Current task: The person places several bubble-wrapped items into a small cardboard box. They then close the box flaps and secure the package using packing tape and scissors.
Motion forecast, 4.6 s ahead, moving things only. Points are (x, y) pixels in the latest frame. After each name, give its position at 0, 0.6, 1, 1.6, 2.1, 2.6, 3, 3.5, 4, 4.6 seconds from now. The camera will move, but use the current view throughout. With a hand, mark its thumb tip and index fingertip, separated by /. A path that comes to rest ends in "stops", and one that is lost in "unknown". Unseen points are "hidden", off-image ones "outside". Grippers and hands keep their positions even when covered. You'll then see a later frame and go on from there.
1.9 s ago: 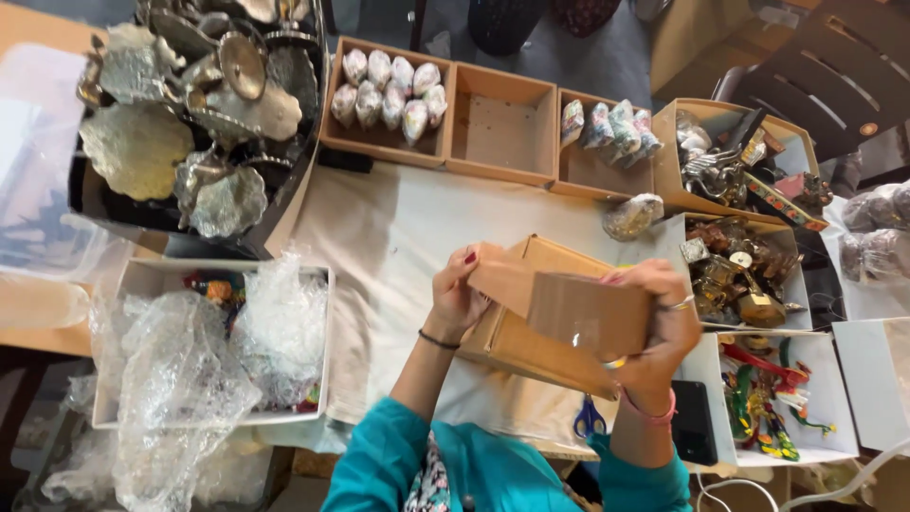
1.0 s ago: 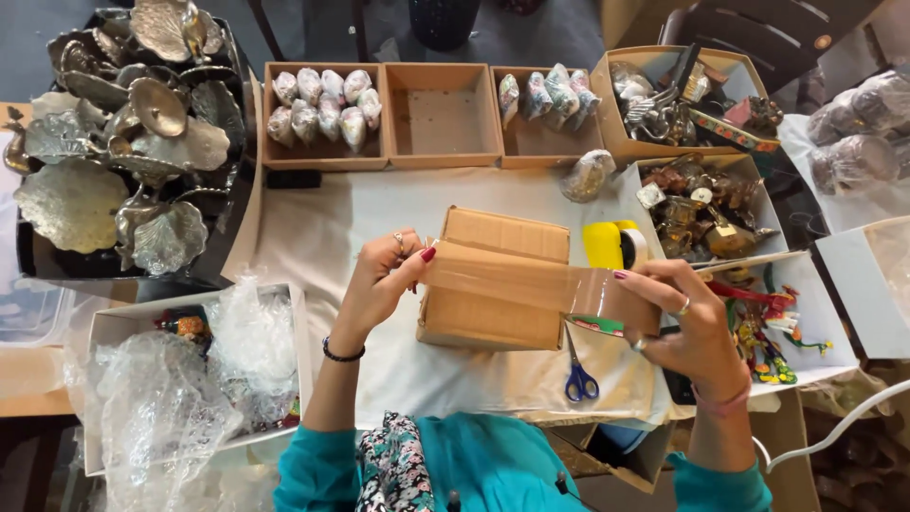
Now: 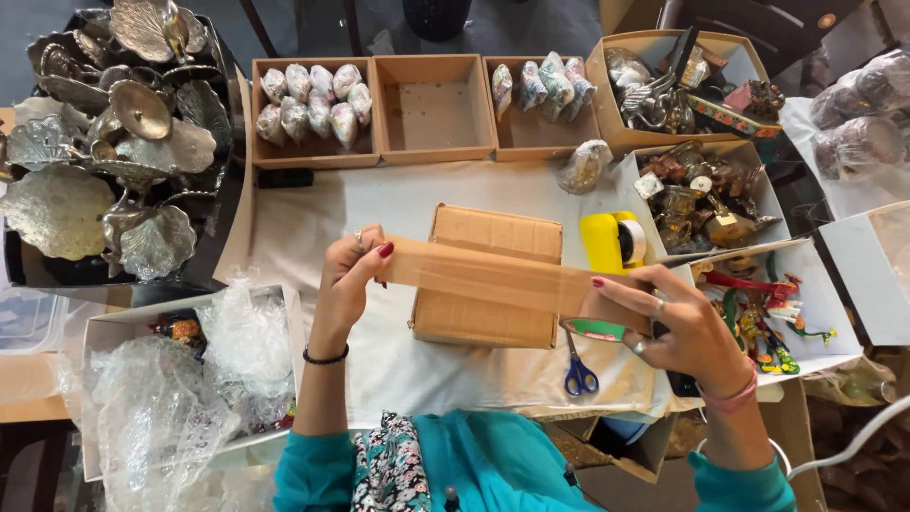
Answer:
brown packing tape roll: (616, 307) (641, 315) (631, 318) (632, 310) (625, 317) (660, 301) (604, 180) (598, 178) (590, 162) (505, 131)
left hand: (388, 246)/(378, 271) (392, 251)/(384, 271) (384, 248)/(384, 244) (393, 252)/(383, 260) (381, 250)/(383, 230) (387, 265)/(384, 287) (418, 340)/(427, 359) (415, 338)/(421, 357) (475, 348)/(475, 370) (431, 362)/(448, 390)
right hand: (625, 327)/(600, 282) (648, 336)/(640, 298) (636, 331)/(621, 300) (637, 321)/(621, 293) (627, 329)/(613, 298) (667, 304)/(669, 267) (621, 166)/(624, 165) (603, 145)/(626, 142) (606, 139)/(618, 126) (510, 100)/(501, 89)

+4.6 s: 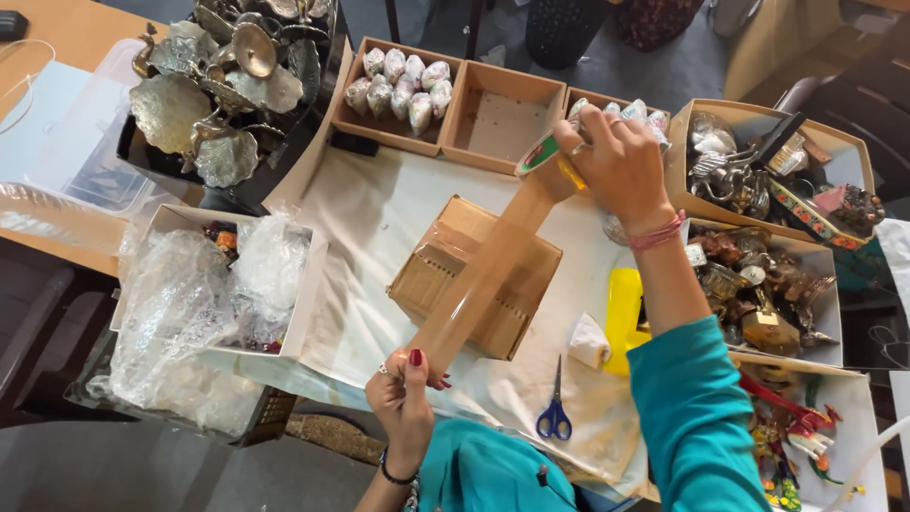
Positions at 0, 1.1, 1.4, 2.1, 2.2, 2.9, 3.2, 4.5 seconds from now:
brown packing tape roll: (555, 164) (539, 155) (537, 159) (515, 197) (516, 198) (517, 198) (520, 198) (543, 177)
closed brown cardboard box: (475, 279) (475, 279) (475, 279) (475, 274) (476, 273) (477, 273) (498, 276) (498, 276)
left hand: (415, 354)/(422, 385) (415, 352)/(426, 381) (417, 351)/(425, 378) (429, 330)/(440, 346) (429, 327)/(444, 343) (408, 312)/(343, 269) (464, 307)/(402, 234) (542, 187)/(528, 192)
right hand: (574, 136)/(566, 123) (545, 125)/(532, 120) (543, 135)/(529, 127) (521, 182)/(510, 171) (524, 184)/(512, 170) (524, 191)/(516, 172) (522, 196)/(522, 173) (559, 161)/(558, 155)

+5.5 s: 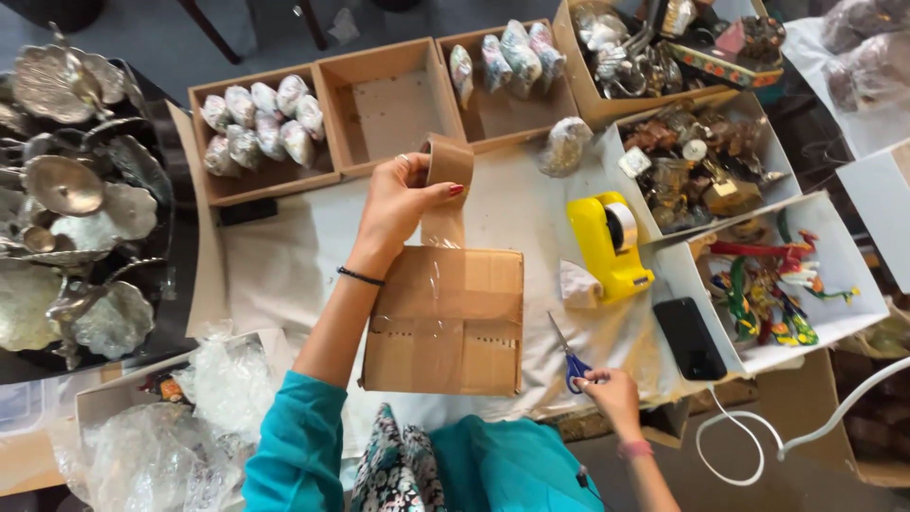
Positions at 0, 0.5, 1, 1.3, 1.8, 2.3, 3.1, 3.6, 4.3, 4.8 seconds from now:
brown packing tape roll: (446, 168) (448, 181) (439, 194) (447, 191) (451, 197) (453, 203) (458, 213) (406, 209) (388, 222) (355, 217)
blue-handled scissors: (572, 361) (546, 240) (539, 245) (527, 243) (510, 227) (509, 237) (510, 253) (523, 238) (530, 273) (530, 273)
left hand: (456, 186)/(454, 168) (450, 201)/(447, 177) (450, 212)/(436, 190) (452, 213)/(436, 189) (455, 218)/(440, 195) (457, 222)/(443, 200) (458, 233)/(446, 211) (419, 223)/(401, 207) (400, 235)/(379, 221) (379, 241)/(350, 223)
right hand: (578, 378)/(592, 376) (573, 260)/(555, 266) (572, 264)/(558, 271) (564, 254)/(550, 272) (547, 228)/(550, 252) (542, 228)/(531, 249) (545, 249)/(545, 270) (533, 264)/(541, 268) (449, 238)/(456, 249) (454, 253)/(481, 250)

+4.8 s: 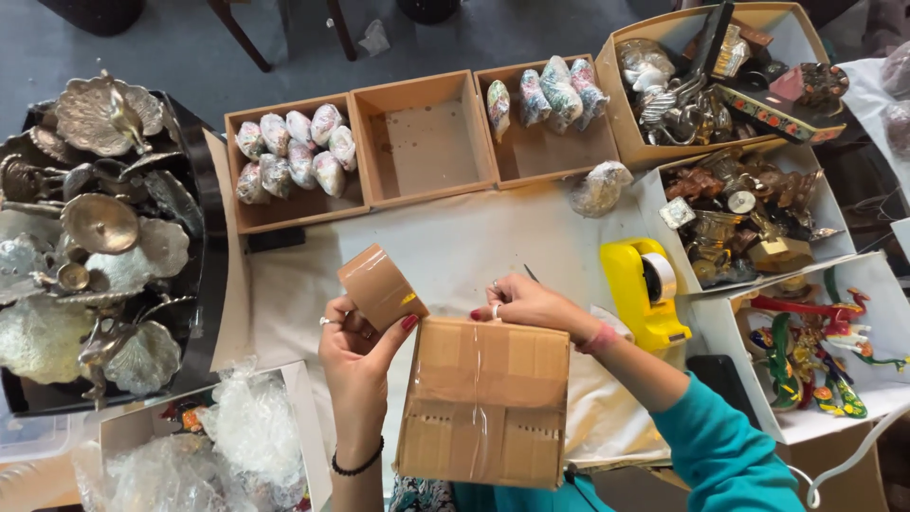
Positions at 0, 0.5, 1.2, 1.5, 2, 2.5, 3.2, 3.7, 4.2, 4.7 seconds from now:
brown packing tape roll: (382, 290) (322, 393) (303, 475) (309, 487) (322, 495) (321, 507) outside outside (607, 446) (793, 313)
closed brown cardboard box: (485, 401) (483, 386) (465, 389) (462, 375) stops
left hand: (406, 318)/(376, 296) (372, 404)/(319, 394) (363, 463)/(311, 461) (380, 473)/(323, 476) (391, 483)/(333, 484) (390, 489)/(334, 491) outside outside/(509, 475) (456, 510)/(462, 467) (397, 482)/(388, 446)
right hand: (478, 316)/(507, 314) (521, 302)/(483, 296) outside/(453, 457) (483, 507)/(472, 427) (473, 454)/(460, 386) (452, 446)/(421, 387) outside/(498, 472) outside/(551, 499) (627, 489)/(665, 456) (778, 313)/(794, 294)

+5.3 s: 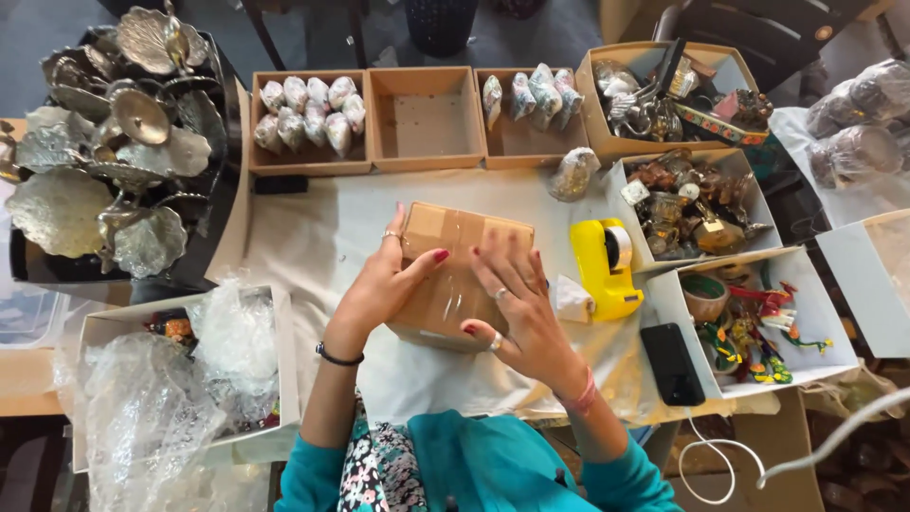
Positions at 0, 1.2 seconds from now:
closed brown cardboard box: (458, 276) (547, 297)
left hand: (439, 254)/(403, 203) (438, 311)/(457, 314)
right hand: (464, 322)/(481, 247) (673, 278)/(649, 273)

